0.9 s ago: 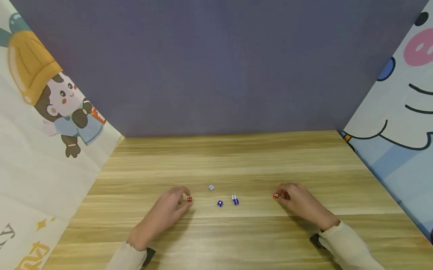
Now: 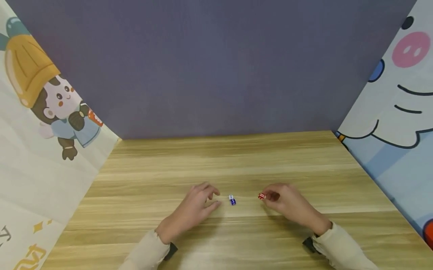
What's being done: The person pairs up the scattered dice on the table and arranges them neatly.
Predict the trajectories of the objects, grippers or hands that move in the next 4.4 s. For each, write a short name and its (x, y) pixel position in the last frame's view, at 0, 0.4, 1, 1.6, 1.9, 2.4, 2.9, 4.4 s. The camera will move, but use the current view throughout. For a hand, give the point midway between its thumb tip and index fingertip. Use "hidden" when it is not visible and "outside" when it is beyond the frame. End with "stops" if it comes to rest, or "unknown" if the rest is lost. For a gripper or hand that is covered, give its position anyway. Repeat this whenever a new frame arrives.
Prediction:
red die: (262, 197) (245, 205) (248, 225) (249, 230) stops
left hand: (222, 201) (244, 208) (249, 229) (249, 235) (249, 234) (249, 234) (249, 234) (189, 199)
right hand: (265, 200) (248, 209) (250, 230) (251, 236) stops

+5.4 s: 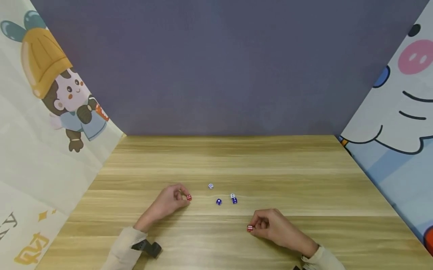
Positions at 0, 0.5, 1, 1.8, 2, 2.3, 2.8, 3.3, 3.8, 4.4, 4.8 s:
red die: (189, 198) (189, 198) (189, 198) (220, 210) (231, 215) (237, 225) (240, 229) stops
left hand: (190, 202) (190, 203) (190, 203) (221, 214) (232, 219) (239, 231) (242, 235) stops
right hand: (251, 234) (252, 235) (252, 235) (252, 234) (252, 234) (252, 234) (249, 235) (248, 235) (248, 235) (247, 234) (249, 219)

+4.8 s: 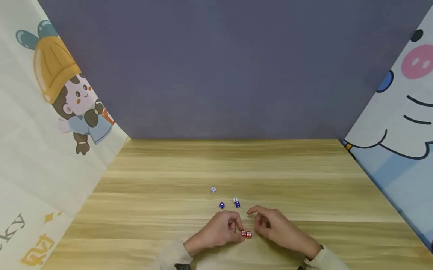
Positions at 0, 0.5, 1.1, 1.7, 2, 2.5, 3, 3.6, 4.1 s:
blue die: (237, 205) (237, 205) (238, 205) (243, 205) (253, 210) (253, 214) stops
left hand: (245, 240) (246, 239) (247, 239) (246, 240) (247, 239) (247, 239) (246, 238) (245, 238) (237, 227)
right hand: (252, 223) (240, 208) (241, 210) (246, 210) (254, 215) (255, 220) stops

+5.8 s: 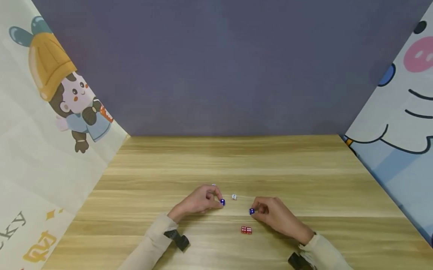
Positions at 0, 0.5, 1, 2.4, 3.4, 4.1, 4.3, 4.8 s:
blue die: (223, 202) (223, 202) (237, 208) (241, 213) stops
left hand: (224, 206) (224, 207) (238, 212) (242, 217) (243, 217) (236, 198) (234, 199) (237, 195)

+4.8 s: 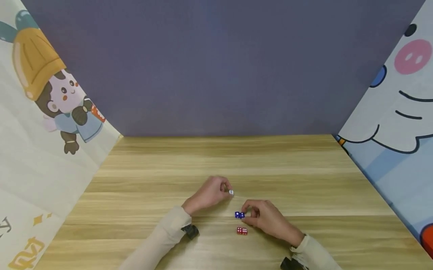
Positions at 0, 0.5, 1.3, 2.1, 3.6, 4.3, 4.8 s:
white die: (231, 193) (223, 186) (233, 201) stops
white die: (209, 186) (209, 186) (209, 186) (209, 186) (209, 187) (210, 187) (219, 187)
left hand: (233, 196) (225, 190) (234, 205) (233, 206) (209, 190) (210, 191) (220, 190)

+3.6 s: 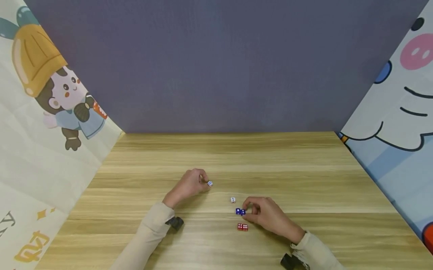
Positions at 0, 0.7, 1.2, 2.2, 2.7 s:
white die: (210, 184) (211, 184) (220, 184) (239, 199) (239, 199)
left hand: (210, 187) (212, 188) (221, 187) (240, 203) unknown

